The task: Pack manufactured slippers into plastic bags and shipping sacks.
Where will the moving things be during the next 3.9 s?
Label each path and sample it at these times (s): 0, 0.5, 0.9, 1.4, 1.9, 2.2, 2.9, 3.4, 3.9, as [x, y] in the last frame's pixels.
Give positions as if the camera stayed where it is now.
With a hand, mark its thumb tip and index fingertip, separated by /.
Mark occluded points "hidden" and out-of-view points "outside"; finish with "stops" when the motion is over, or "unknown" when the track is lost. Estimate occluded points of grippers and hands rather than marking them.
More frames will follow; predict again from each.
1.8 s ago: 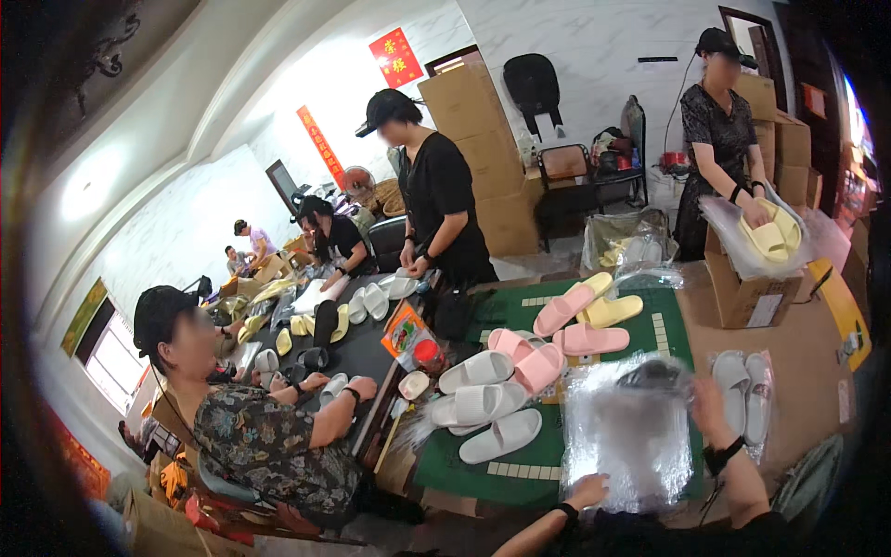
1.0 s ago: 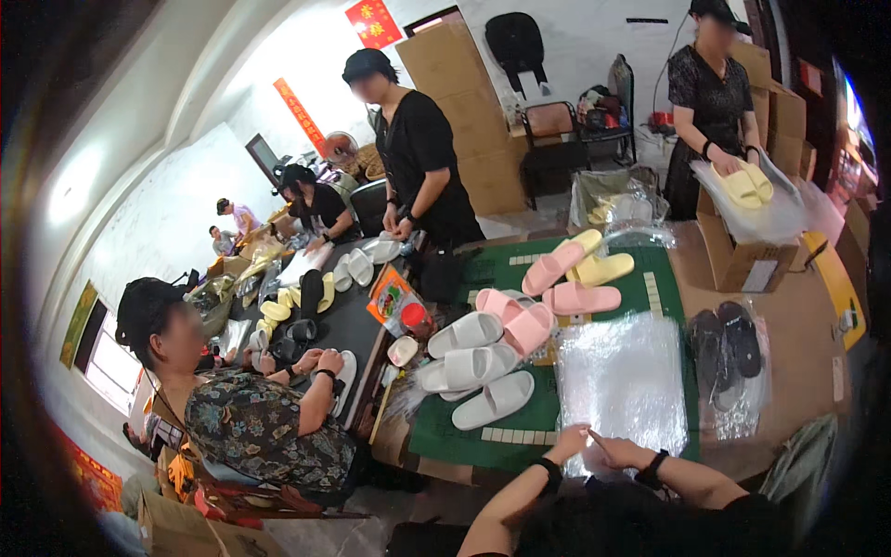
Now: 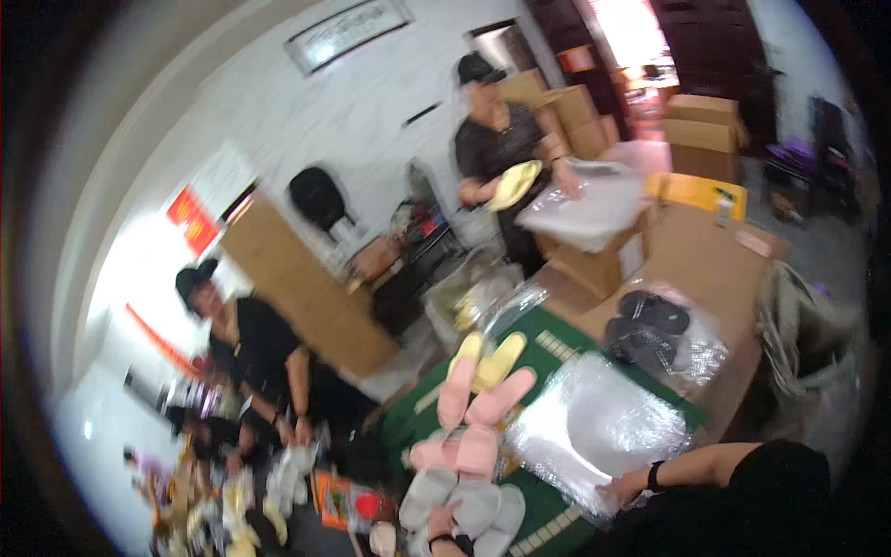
pair of light gray slippers: [451, 501] [458, 484] [459, 482] [511, 440] [610, 430] [610, 430] [592, 429] [671, 470] [655, 459]
left hand: [461, 501]/[452, 504] [450, 428]/[443, 417] [438, 468]/[426, 455] [492, 483]/[455, 449] [631, 445]/[632, 439] [620, 503]/[613, 494] [634, 504]/[625, 484] [612, 481]/[601, 463] [587, 468]/[583, 465]
right hand: [624, 503]/[598, 486] [611, 502]/[591, 495] [627, 499]/[611, 497] [631, 502]/[607, 498] [642, 502]/[614, 502] [628, 487]/[628, 487] [596, 441]/[594, 428] [680, 462]/[666, 470] [653, 465]/[646, 462]

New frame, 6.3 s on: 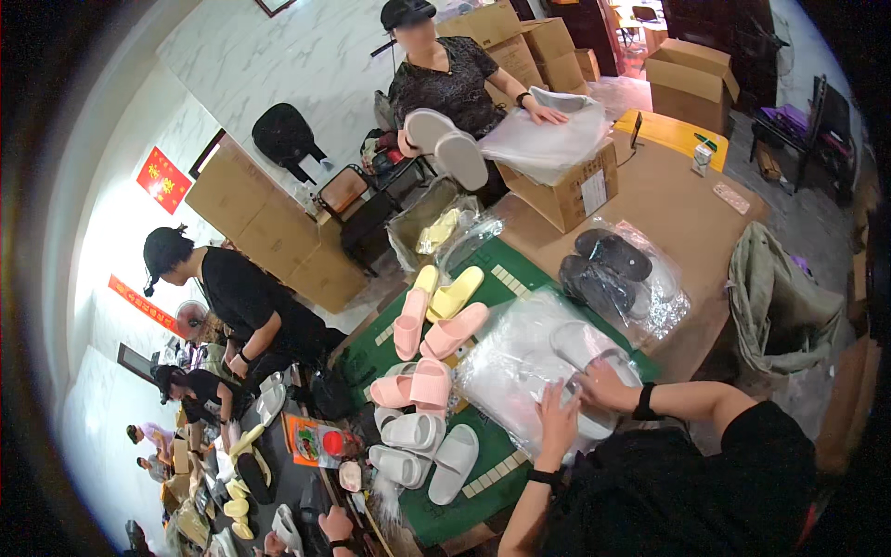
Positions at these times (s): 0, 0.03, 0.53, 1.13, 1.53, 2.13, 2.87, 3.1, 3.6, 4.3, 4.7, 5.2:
pair of light gray slippers: [585, 373] [584, 370] [542, 351] [550, 375] [547, 360] [601, 234] stops
clear plastic bag: [536, 369] [536, 368] [542, 363] [550, 375] [550, 358] [607, 244] stops
pair of black slippers: hidden hidden [389, 449] [389, 449] [389, 449] [389, 449] [393, 447] [397, 442] [407, 421] [529, 382] [529, 387] [535, 372]
clear plastic bag: hidden hidden hidden hidden hidden [546, 379] [544, 377] [545, 376] [550, 371] [540, 378] [531, 394] [531, 394]
left hand: [574, 404]/[577, 391] [577, 406]/[582, 392] [572, 432]/[562, 414] [567, 432]/[571, 421] [571, 426]/[562, 406] [569, 432]/[564, 419] [414, 447]/[383, 457] [411, 446]/[394, 458] [407, 432]/[393, 429] [564, 411]/[549, 402] [576, 429]/[562, 412] [582, 428]/[574, 417]
right hand: [581, 394]/[580, 382] [578, 391]/[576, 378] [541, 364]/[541, 355] [582, 406]/[548, 408] [562, 323]/[556, 320] [594, 315]/[579, 308] [563, 435]/[562, 434] [564, 439]/[561, 431] [584, 432]/[560, 416] [586, 436]/[569, 427] [552, 390]/[542, 371] [537, 388]/[526, 372]

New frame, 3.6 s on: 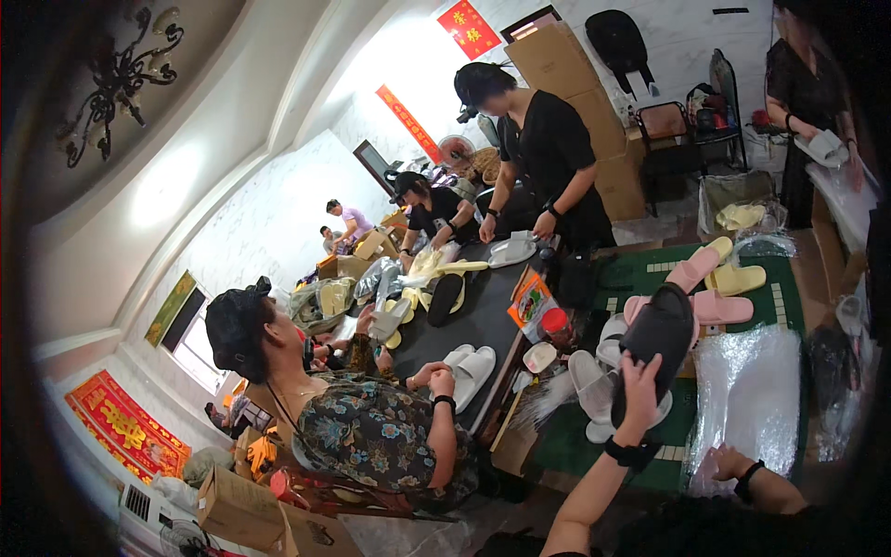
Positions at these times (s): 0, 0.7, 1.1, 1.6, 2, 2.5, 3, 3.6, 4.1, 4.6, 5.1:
pair of black slippers: [654, 348] [731, 400] [727, 404] [738, 397] [738, 393] [748, 388] [743, 391] [769, 389] [759, 458] [768, 436] [757, 456]
left hand: [658, 356]/[642, 345] [727, 449]/[725, 431] [715, 472]/[724, 449] [716, 477]/[721, 461] [713, 489]/[726, 473] [715, 492]/[726, 471] [712, 495]/[727, 472] [730, 463]/[737, 436] [734, 437]/[735, 427] [731, 437]/[734, 422] [734, 430]/[739, 424]
right hand: [711, 481]/[712, 451] [710, 485]/[708, 467] [742, 421]/[749, 399] [733, 410]/[736, 390] [728, 410]/[734, 385] [743, 397]/[750, 378] [729, 399]/[740, 377] [786, 397]/[787, 378] [798, 460]/[796, 463] [783, 452]/[785, 446] [778, 455]/[786, 453]

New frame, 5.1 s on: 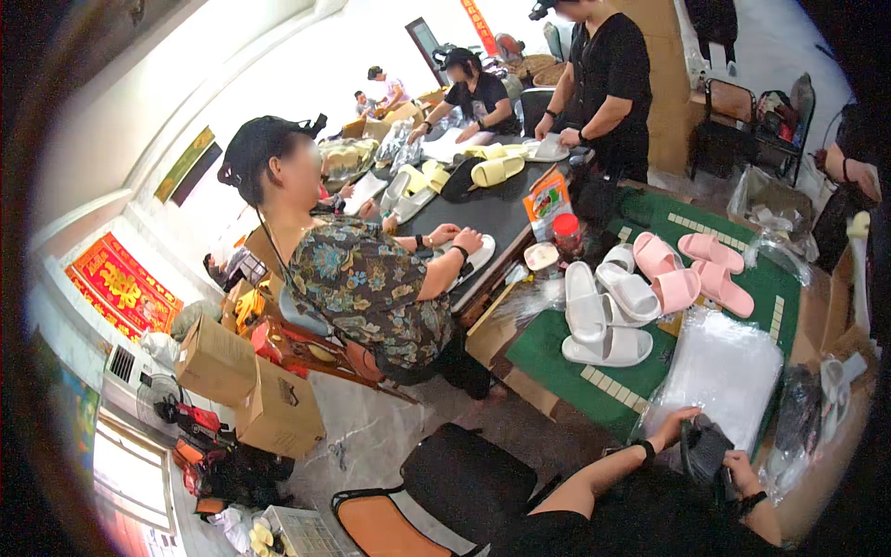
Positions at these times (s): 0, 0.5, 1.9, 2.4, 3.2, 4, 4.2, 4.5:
pair of black slippers: [706, 453] [712, 445] [718, 404] [718, 386] stops
left hand: [698, 412]/[704, 409] [686, 408]/[689, 400] [679, 448]/[690, 423] [677, 432]/[680, 422] [670, 448]/[668, 449] [671, 438]/[677, 440] [673, 436]/[677, 442] [696, 433]/[698, 439]
right hand: [724, 464]/[731, 467] [723, 452]/[728, 460] [720, 414]/[735, 405] [697, 436]/[720, 405] [699, 437]/[723, 411] [698, 442]/[710, 423] [690, 436]/[718, 392] [696, 445]/[712, 409]

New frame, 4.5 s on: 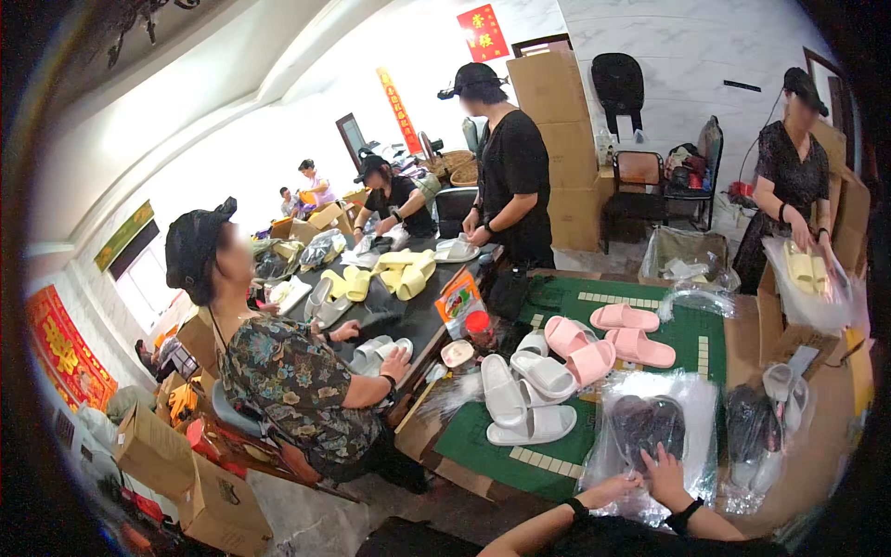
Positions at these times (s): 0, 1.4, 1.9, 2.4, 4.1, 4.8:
pair of black slippers: [649, 429] [763, 405] [749, 405] stops
clear plastic bag: [649, 437] [765, 409] [751, 409] stops
pair of light gray slippers: hidden [537, 361] [537, 361] [541, 362] [568, 355] [638, 409]
left hand: [639, 478]/[643, 482] [598, 505]/[611, 494] [595, 500]/[611, 491] [557, 383]/[533, 358] [565, 372]/[567, 358] [616, 400]/[627, 399]
right hand: [642, 488]/[649, 453] [799, 414]/[803, 407] [677, 464]/[677, 444] [613, 501]/[614, 487] [597, 505]/[605, 488] [588, 497]/[593, 483]

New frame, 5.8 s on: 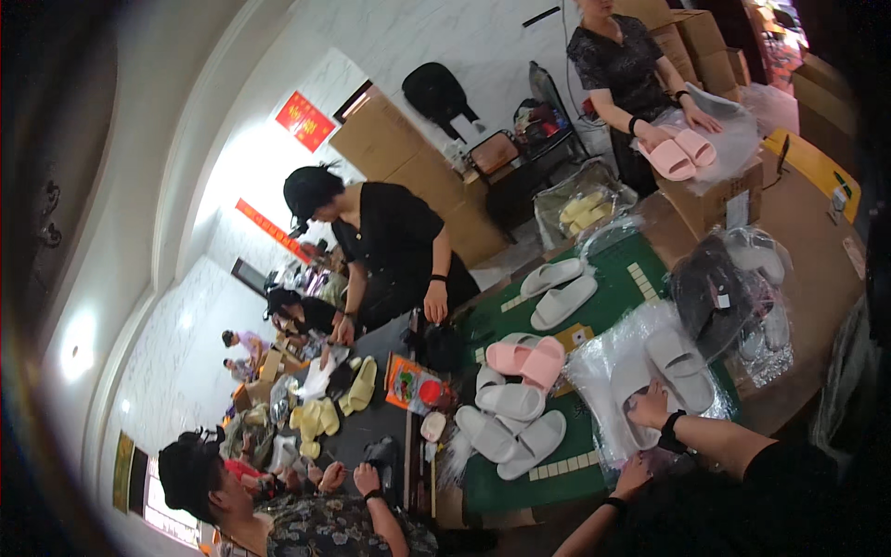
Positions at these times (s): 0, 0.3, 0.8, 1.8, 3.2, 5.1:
pair of light gray slippers: [660, 384] [655, 381] [657, 378] [664, 465] [690, 436] [684, 437]
clear plastic bag: [643, 383] [643, 383] [643, 383] [642, 379] [631, 369] [638, 371]
left hand: [650, 469]/[648, 454] [655, 474]/[656, 453] [652, 474]/[659, 450] [650, 453]/[651, 440] [621, 411]/[618, 410] [624, 426]/[623, 426]
right hand: [631, 413]/[634, 402] [636, 407]/[647, 385] [647, 393]/[653, 382] [671, 459]/[673, 464] [684, 439]/[685, 430] [691, 435]/[688, 434]

